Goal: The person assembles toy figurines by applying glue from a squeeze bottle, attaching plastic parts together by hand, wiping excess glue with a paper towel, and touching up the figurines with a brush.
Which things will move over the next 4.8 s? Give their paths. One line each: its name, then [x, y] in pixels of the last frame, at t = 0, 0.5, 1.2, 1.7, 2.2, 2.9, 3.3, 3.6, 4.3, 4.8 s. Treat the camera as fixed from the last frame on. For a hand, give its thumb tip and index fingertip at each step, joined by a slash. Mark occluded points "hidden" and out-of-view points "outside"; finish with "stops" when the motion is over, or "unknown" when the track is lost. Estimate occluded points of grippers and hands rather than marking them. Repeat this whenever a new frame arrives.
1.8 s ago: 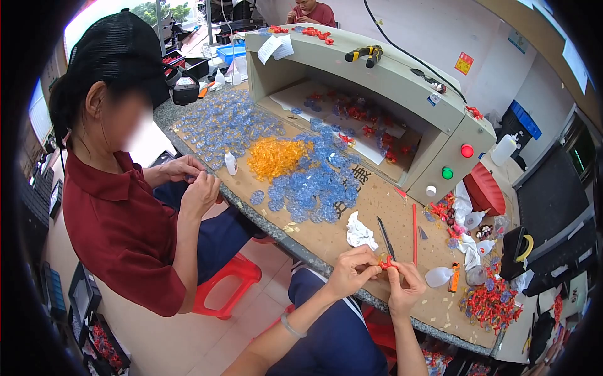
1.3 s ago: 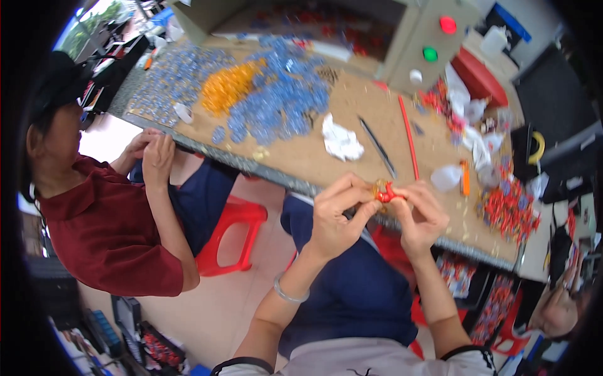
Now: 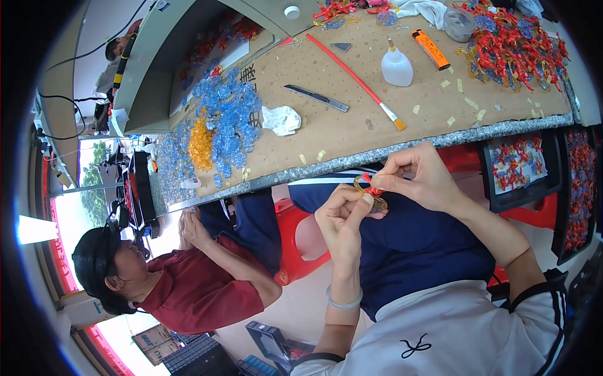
red toy figurine with yellow and blue parts: [373, 193] [372, 197] [367, 186] [366, 184] [376, 186] [373, 188] [371, 189] [369, 191] [373, 194] [491, 191]
left hand: [367, 195]/[370, 198] [365, 201]/[370, 203] [369, 195]/[363, 194] [371, 195]/[360, 188] [371, 198]/[370, 170] [374, 199]/[359, 190] [371, 201]/[349, 200] [371, 202]/[348, 201] [377, 206]/[352, 201] [283, 320]/[317, 193]
right hand: [379, 181]/[380, 182] [373, 187]/[379, 188] [378, 182]/[373, 176] [376, 179]/[370, 169] [383, 176]/[370, 168] [376, 170]/[375, 173] [374, 172]/[372, 174] [374, 173]/[373, 175] [379, 179]/[375, 178] [498, 180]/[500, 181]

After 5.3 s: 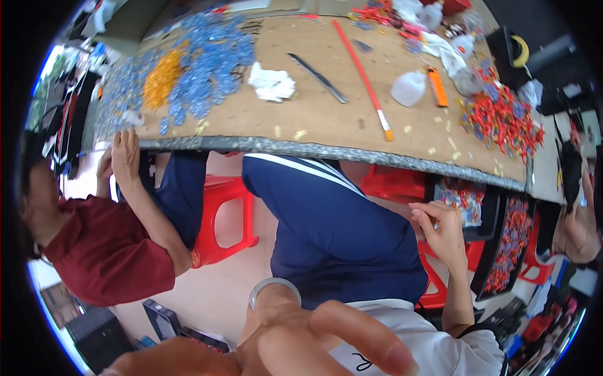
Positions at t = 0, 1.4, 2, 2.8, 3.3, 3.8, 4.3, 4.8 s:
red toy figurine with yellow and blue parts: hidden outside [322, 160] [328, 170] [331, 168] [329, 159] [329, 160] [319, 162]
left hand: outside/[278, 356] [216, 126]/[218, 107] [323, 163]/[324, 151] [332, 181]/[302, 150] [327, 178]/[310, 152] [310, 157]/[316, 148] [312, 164]/[318, 147] [319, 175]/[297, 145]
right hand: [423, 211]/[421, 205] outside [348, 180]/[337, 167] [335, 148]/[332, 158] [332, 144]/[336, 159] [334, 137]/[331, 149] [333, 139]/[324, 138] [331, 145]/[317, 139]

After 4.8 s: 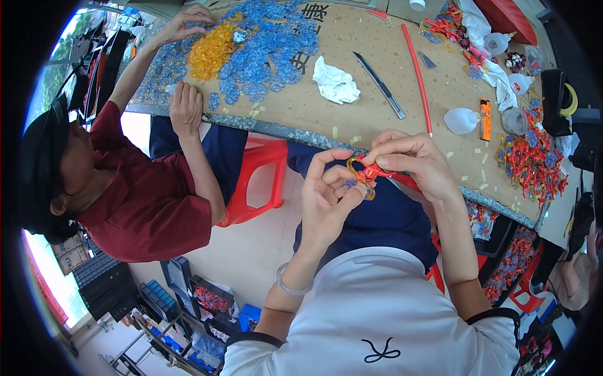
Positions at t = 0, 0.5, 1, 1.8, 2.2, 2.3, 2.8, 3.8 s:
red toy figurine with yellow and blue parts: [366, 176] [347, 164] [341, 168] [336, 168] [331, 165] [336, 165] [357, 174] [366, 177]
red-handled paintbrush: [420, 87] [420, 87] [448, 128] [437, 141] [396, 83] [408, 80] [403, 97] [403, 97]
left hand: [363, 187]/[348, 154] [346, 172]/[324, 146] [342, 176]/[323, 148] [336, 177]/[315, 151] [329, 174]/[309, 147] [332, 174]/[317, 144] [343, 172]/[358, 153] [358, 180]/[352, 149]
right hand: [379, 164]/[368, 156] [429, 131]/[434, 115] [402, 154]/[405, 136] [377, 177]/[377, 169] [386, 163]/[382, 147] [406, 152]/[404, 135] [386, 153]/[375, 139] [365, 155]/[370, 165]

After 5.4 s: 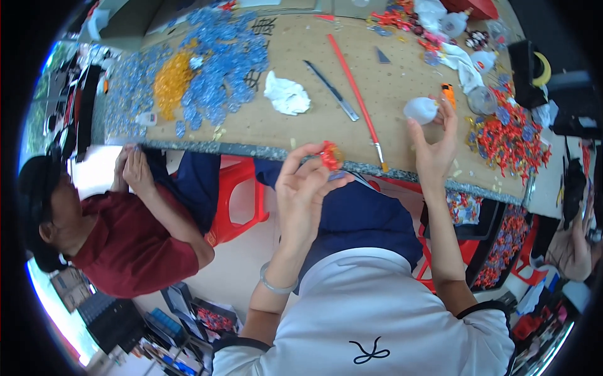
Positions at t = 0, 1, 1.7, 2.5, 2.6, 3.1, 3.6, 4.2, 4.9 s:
red toy figurine with yellow and blue parts: [332, 158] [323, 160] [323, 160] [325, 161] [324, 160] [306, 149] [304, 141] [324, 141] [319, 146]
white squeeze glue bottle with yellow tip: [421, 110] [369, 192] [366, 193] [365, 196] [365, 196] [423, 161] [428, 113] stops
left hand: [320, 169]/[318, 145] [321, 171]/[312, 144] [321, 169]/[315, 143] [319, 172]/[317, 143] [318, 172]/[316, 143] [307, 164]/[293, 129] [299, 147]/[305, 124] [321, 157]/[313, 140] [316, 161]/[311, 154]
right hand: [417, 121]/[437, 103] [364, 202]/[380, 175] [363, 200]/[376, 175] unknown

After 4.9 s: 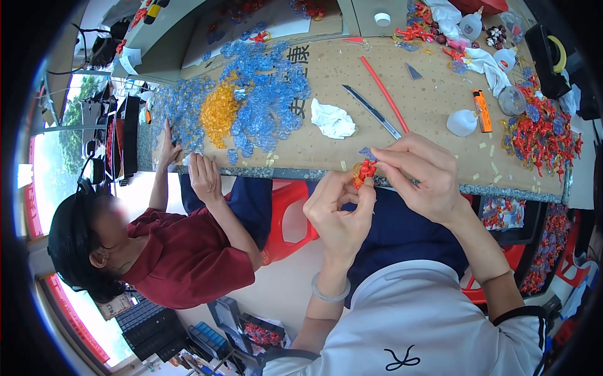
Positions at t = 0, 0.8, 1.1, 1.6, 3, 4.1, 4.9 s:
red toy figurine with yellow and blue parts: [366, 168] [362, 171] [361, 171] [360, 168] [380, 181] [373, 191] [359, 190]
left hand: [363, 182]/[359, 176] [363, 181]/[360, 180] [362, 181]/[360, 178] [359, 177]/[360, 167] [371, 183]/[372, 164] [365, 202]/[361, 177] [353, 197]/[351, 175]
right hand: [386, 164]/[380, 151] [385, 171]/[376, 157] [387, 171]/[378, 156] [386, 178]/[382, 161] [390, 194]/[392, 179] [383, 202]/[390, 187] [370, 208]/[378, 189]

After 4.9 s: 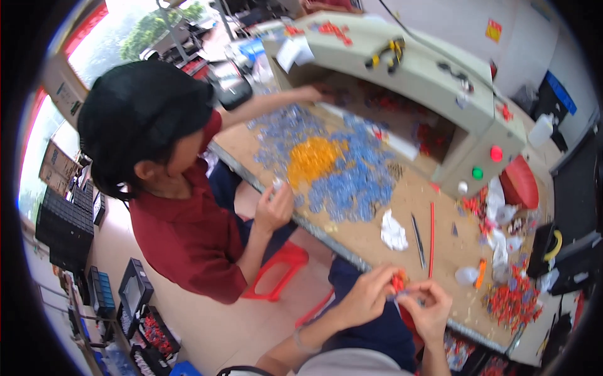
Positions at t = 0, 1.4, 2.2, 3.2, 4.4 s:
red toy figurine with yellow and blue parts: [398, 284] [383, 258] [374, 260] [373, 261] [376, 265]
left hand: [392, 286]/[400, 272] [382, 273]/[387, 254] [372, 268]/[384, 254] [373, 266]/[383, 253] [375, 273]/[386, 259]
right hand: [397, 298]/[408, 288] [436, 269]/[434, 265] [440, 267]/[438, 265] [439, 268]/[438, 265] [440, 264]/[439, 260]

